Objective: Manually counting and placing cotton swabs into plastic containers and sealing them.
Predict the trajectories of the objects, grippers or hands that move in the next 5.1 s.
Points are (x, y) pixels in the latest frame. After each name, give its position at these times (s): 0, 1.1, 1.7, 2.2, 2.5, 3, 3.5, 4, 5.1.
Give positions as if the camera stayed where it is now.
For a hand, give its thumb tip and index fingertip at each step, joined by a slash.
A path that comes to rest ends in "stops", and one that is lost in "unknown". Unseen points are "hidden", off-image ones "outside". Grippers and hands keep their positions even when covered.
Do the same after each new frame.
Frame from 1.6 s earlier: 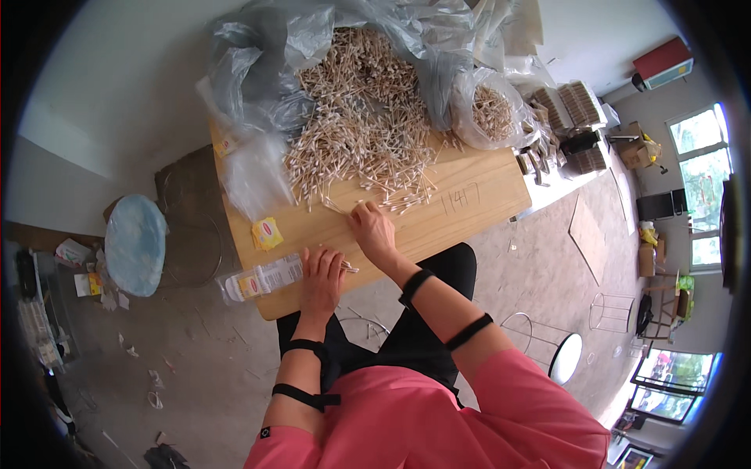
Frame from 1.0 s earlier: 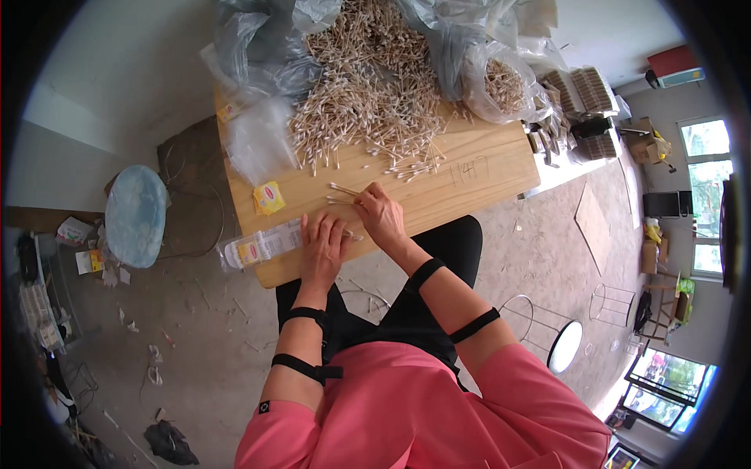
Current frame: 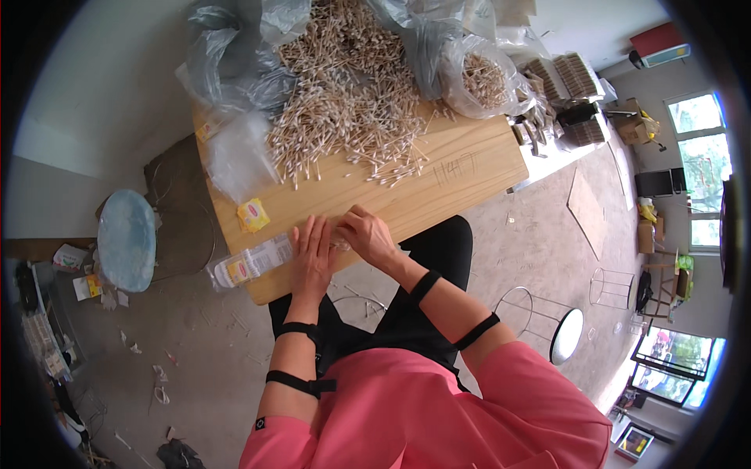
right hand: (347, 219)/(348, 218) (358, 207)/(358, 202) (337, 206)/(340, 204) (336, 196)/(336, 193) (337, 211)/(336, 207) (339, 213)/(338, 208) (384, 183)/(384, 176) (370, 195)/(373, 193) (353, 218)/(356, 214)

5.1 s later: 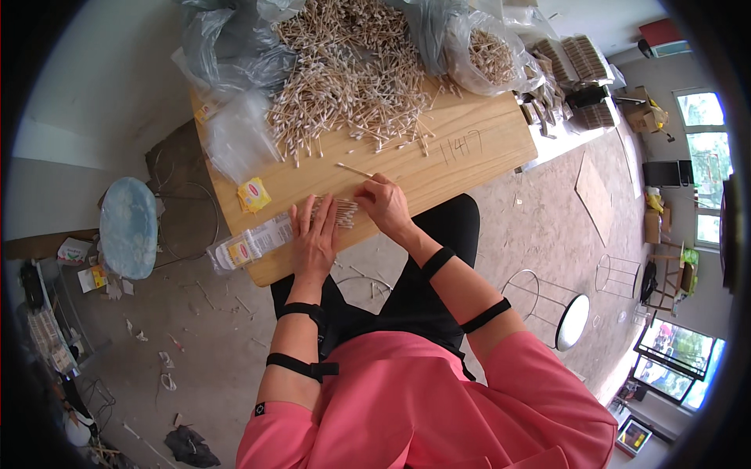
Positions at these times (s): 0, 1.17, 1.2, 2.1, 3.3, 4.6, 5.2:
small bunch of cotton swabs: (337, 213) (334, 203) (334, 202) (336, 202) (332, 201) (332, 203) (307, 217)
left hand: (334, 225)/(334, 201) (328, 209)/(307, 177) (327, 209)/(310, 177) (331, 216)/(315, 178) (334, 214)/(308, 171) (319, 188)/(314, 166) (276, 209)/(270, 188)
right hand: (357, 197)/(360, 193) (361, 204)/(359, 189) (358, 204)/(357, 187) (360, 212)/(362, 191) (353, 219)/(355, 216) (350, 193)/(343, 179) (340, 198)/(335, 178)

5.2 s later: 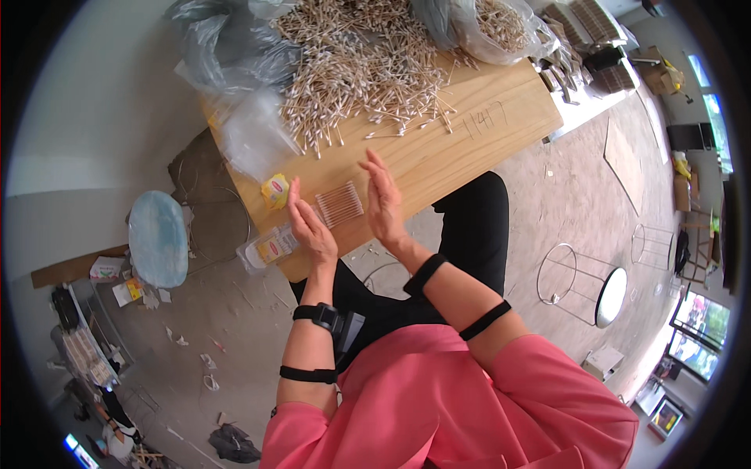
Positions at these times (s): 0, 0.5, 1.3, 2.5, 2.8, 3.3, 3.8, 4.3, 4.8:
small bunch of cotton swabs: (339, 205) (341, 200) (346, 201) (302, 228) (300, 229) (298, 230) (296, 230) (275, 245) (264, 248)
left hand: (306, 200)/(298, 180) (369, 258)/(335, 223) (350, 247)/(311, 209) (315, 258)/(270, 228) (317, 259)/(270, 229) (319, 264)/(276, 226) (253, 236)/(265, 238) (257, 236)/(263, 242) (280, 258)/(281, 250)
right hand: (371, 183)/(363, 164) (346, 218)/(341, 180) (354, 212)/(343, 181) (314, 238)/(300, 210) (313, 238)/(299, 211) (310, 243)/(291, 217) (309, 214)/(294, 204) (285, 236)/(268, 219) (374, 183)/(370, 172)

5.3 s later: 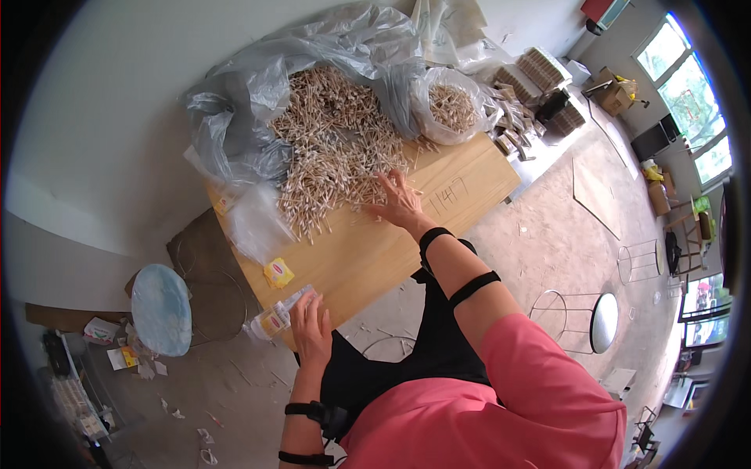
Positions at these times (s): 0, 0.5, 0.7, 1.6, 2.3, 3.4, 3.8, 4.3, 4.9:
large heap of loose cotton swabs: (336, 152) (336, 149) (344, 149) (344, 165) stops
left hand: (326, 310)/(321, 296) (334, 191)/(315, 160) (339, 205)/(335, 183) (349, 274)/(336, 255) (333, 268)/(333, 255) (342, 294)/(332, 284) (335, 294)/(331, 286) (336, 296)/(334, 293) (341, 298)/(336, 291)
right hand: (369, 208)/(379, 176) (351, 249)/(353, 221) (354, 242)/(355, 214) (358, 248)/(359, 237) (384, 226)/(374, 210) (355, 274)/(354, 264) (373, 253)/(366, 247) (375, 248)/(371, 244) (356, 269)/(358, 267)

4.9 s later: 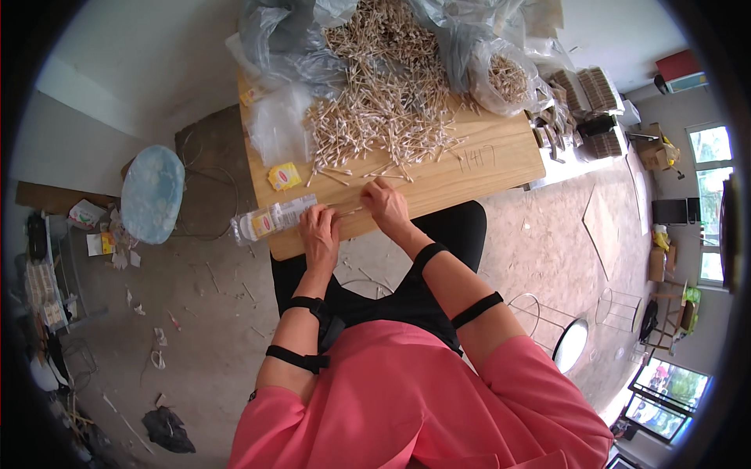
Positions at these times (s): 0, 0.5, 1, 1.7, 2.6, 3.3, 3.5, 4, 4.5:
right hand: (363, 197)/(365, 195) (354, 194)/(356, 191) (349, 180)/(350, 177) (386, 186)/(386, 183) (353, 193)/(353, 191) (367, 185)/(368, 182) (365, 192)/(367, 189) (359, 178)/(360, 176) (348, 184)/(352, 179)

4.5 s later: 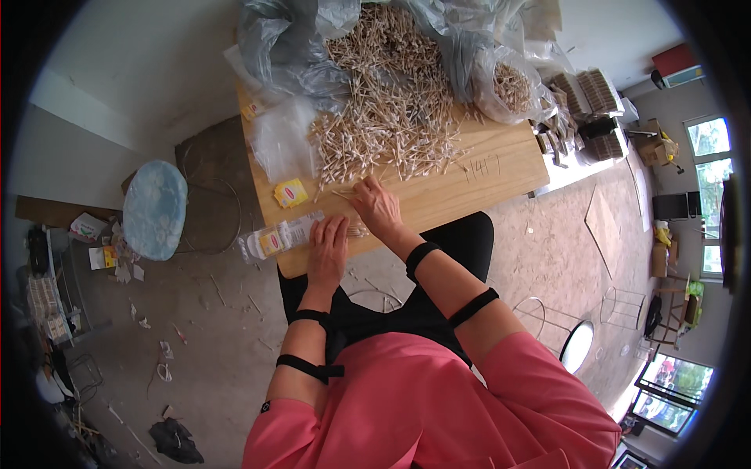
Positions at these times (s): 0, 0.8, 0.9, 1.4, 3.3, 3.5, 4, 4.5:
small bunch of cotton swabs: (351, 227) (349, 227) (350, 226) (349, 226) (336, 222) stops
left hand: (343, 240)/(346, 219) (343, 239)/(343, 218) (342, 238)/(343, 218) (343, 239)/(344, 218) (336, 237)/(324, 208) (337, 237)/(328, 210) (336, 241)/(316, 206) (341, 236)/(319, 207)
right hand: (353, 199)/(357, 194) (365, 194)/(361, 190) (362, 202)/(356, 198) (372, 193)/(371, 187) (355, 222)/(351, 215) (345, 226)/(346, 219) (353, 236)/(354, 231) (342, 226)/(348, 225)

